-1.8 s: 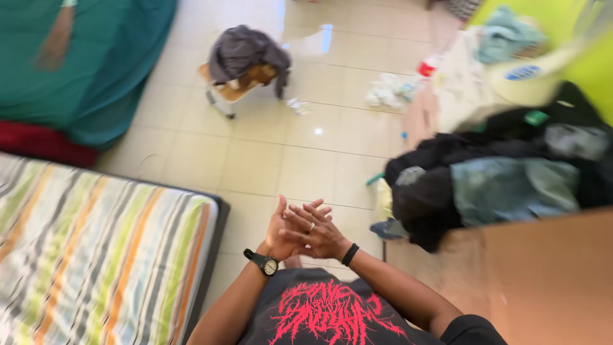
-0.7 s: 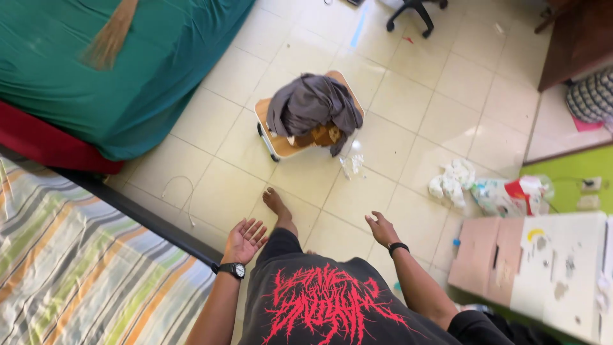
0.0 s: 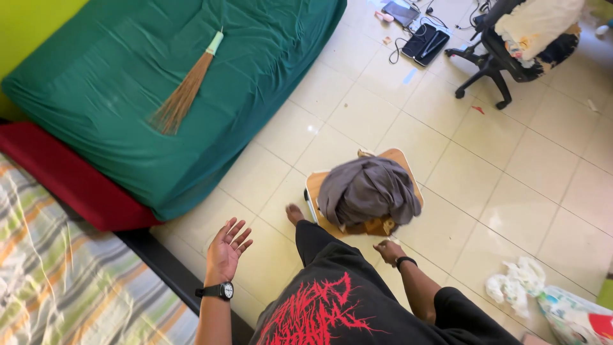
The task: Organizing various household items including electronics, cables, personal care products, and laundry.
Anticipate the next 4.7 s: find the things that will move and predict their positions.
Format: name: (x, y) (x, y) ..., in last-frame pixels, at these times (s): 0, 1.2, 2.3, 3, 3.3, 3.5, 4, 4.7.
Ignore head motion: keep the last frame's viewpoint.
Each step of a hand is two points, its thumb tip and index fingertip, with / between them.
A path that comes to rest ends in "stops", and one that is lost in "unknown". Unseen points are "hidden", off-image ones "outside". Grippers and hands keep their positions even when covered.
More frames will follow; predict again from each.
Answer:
left hand: (227, 224)/(236, 220) outside outside outside outside outside outside outside
right hand: (373, 245)/(378, 247) (366, 94)/(373, 105) outside outside outside outside outside outside

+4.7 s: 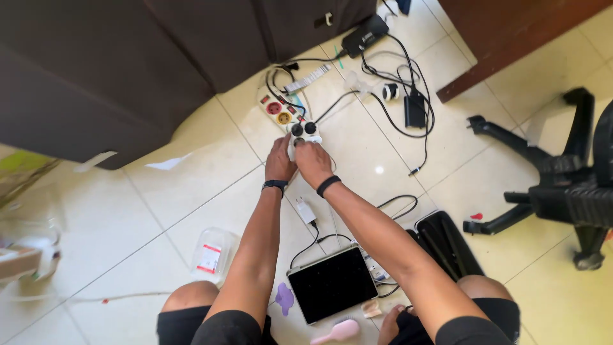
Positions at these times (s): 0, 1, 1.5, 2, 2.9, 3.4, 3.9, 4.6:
black zippered case: (445, 247) (445, 247) (445, 247) (445, 247) (445, 247) (445, 247) (439, 267) (444, 270)
black corded hair straightener: (452, 244) (452, 244) (452, 244) (452, 244) (488, 277) (470, 265) (472, 269) (460, 270)
left hand: (300, 160)/(290, 134) (316, 166)/(301, 139) (399, 252)/(407, 231) (449, 189)/(459, 176) (511, 304)/(536, 287) (406, 287)/(443, 259) (391, 277)/(415, 238) (398, 277)/(405, 258)
right hand: (301, 155)/(303, 149) (408, 145)/(413, 156) unknown

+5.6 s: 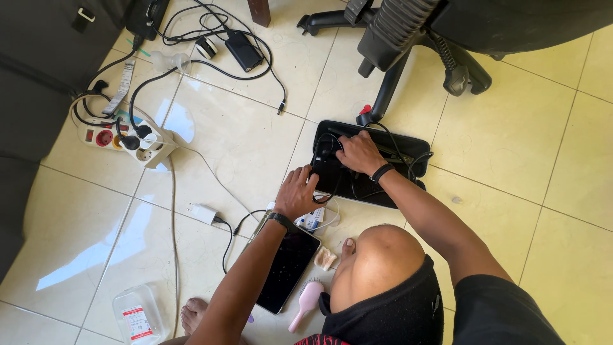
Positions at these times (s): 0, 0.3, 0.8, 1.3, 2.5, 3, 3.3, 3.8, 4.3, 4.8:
black zippered case: (370, 166) (370, 165) (371, 168) (372, 157) (271, 105) hidden hidden hidden hidden hidden
left hand: (326, 199)/(315, 178) (327, 196)/(316, 176) (328, 200)/(324, 174) (304, 197)/(291, 155) (196, 91)/(194, 83) unknown
right hand: (340, 151)/(344, 145) (345, 151)/(350, 133) (410, 217)/(428, 172) (411, 167)/(438, 154) (338, 94)/(341, 89) unknown

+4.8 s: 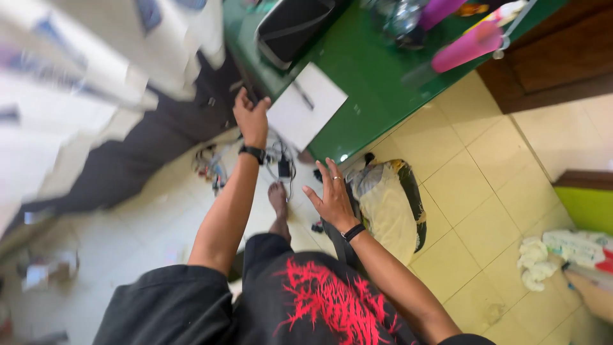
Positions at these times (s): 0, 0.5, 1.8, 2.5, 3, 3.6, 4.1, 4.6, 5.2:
tablet with mint green cover: (241, 267) (241, 267) (241, 267) (236, 263) (219, 264) (208, 259) (209, 260) (207, 266) (202, 276)
white charging cable: (240, 223) (240, 223) (240, 223) (240, 223) (240, 223) (240, 223) (240, 223) (255, 236) (249, 246)
left hand: (267, 108)/(246, 96) outside (253, 285)/(256, 284) (241, 265)/(245, 270) (228, 270)/(221, 272) (226, 266)/(214, 267) (227, 269)/(217, 268) (216, 275)/(215, 274) (212, 280)/(209, 280)
right hand: (305, 190)/(320, 163) (325, 295)/(318, 272) (259, 237)/(255, 231) (251, 240)/(251, 237) (242, 253)/(234, 236) (236, 248)/(221, 231) (238, 249)/(224, 233) (242, 249)/(242, 249) (228, 218)/(225, 214)

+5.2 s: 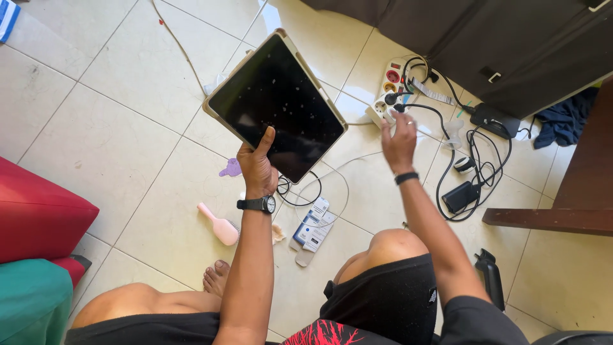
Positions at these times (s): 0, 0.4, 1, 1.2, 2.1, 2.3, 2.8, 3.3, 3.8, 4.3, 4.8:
tablet with mint green cover: (275, 106) (271, 105) (268, 94) (269, 94) (260, 91) (264, 89) (300, 121) (305, 122) (307, 124) (333, 116) (351, 106)
white charging cable: (349, 187) (349, 187) (350, 185) (351, 190) (353, 154) (355, 153) (321, 212) stops
left hand: (270, 132)/(264, 128) (264, 130)/(260, 126) (259, 125)/(257, 121) (262, 125)/(260, 120) (256, 121)/(253, 119) (259, 120)/(255, 118) (285, 134)/(284, 128) (287, 131)/(289, 129) (269, 127)/(277, 147) (258, 131)/(309, 123) (292, 135)/(303, 131)
right hand: (381, 124)/(384, 116) (391, 117)/(388, 114) (338, 152)/(329, 155) (334, 152)/(329, 153) (390, 111)/(393, 109) (390, 110)/(392, 109) (339, 56)/(333, 42) (343, 52)/(340, 43) (340, 44)/(338, 43) (372, 31)/(368, 32) (417, 36)/(422, 21)

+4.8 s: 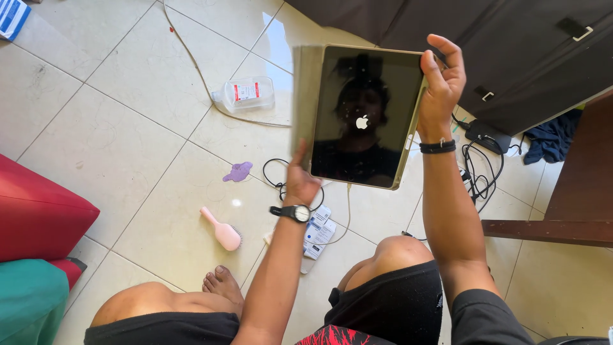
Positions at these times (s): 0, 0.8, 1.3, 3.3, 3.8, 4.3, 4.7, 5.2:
tablet with mint green cover: (362, 117) (383, 122) (451, 119) (587, 124) outside outside outside outside
white charger with black cable: (275, 176) (275, 176) (275, 176) (319, 149) (307, 140) (320, 128) (400, 82) (457, 76)
white charging cable: (349, 213) (349, 213) (386, 154) (435, 143) (518, 105) outside outside outside
left hand: (301, 143)/(310, 140) (344, 174)/(353, 140) (380, 164)/(380, 167) (312, 109)/(322, 117) (261, 76)/(272, 92) (284, 48)/(291, 82) (427, 11)/(412, 64) outside/(561, 18)
right hand: (427, 55)/(432, 41) (427, 93)/(413, 89) (493, 131)/(491, 115) outside unknown

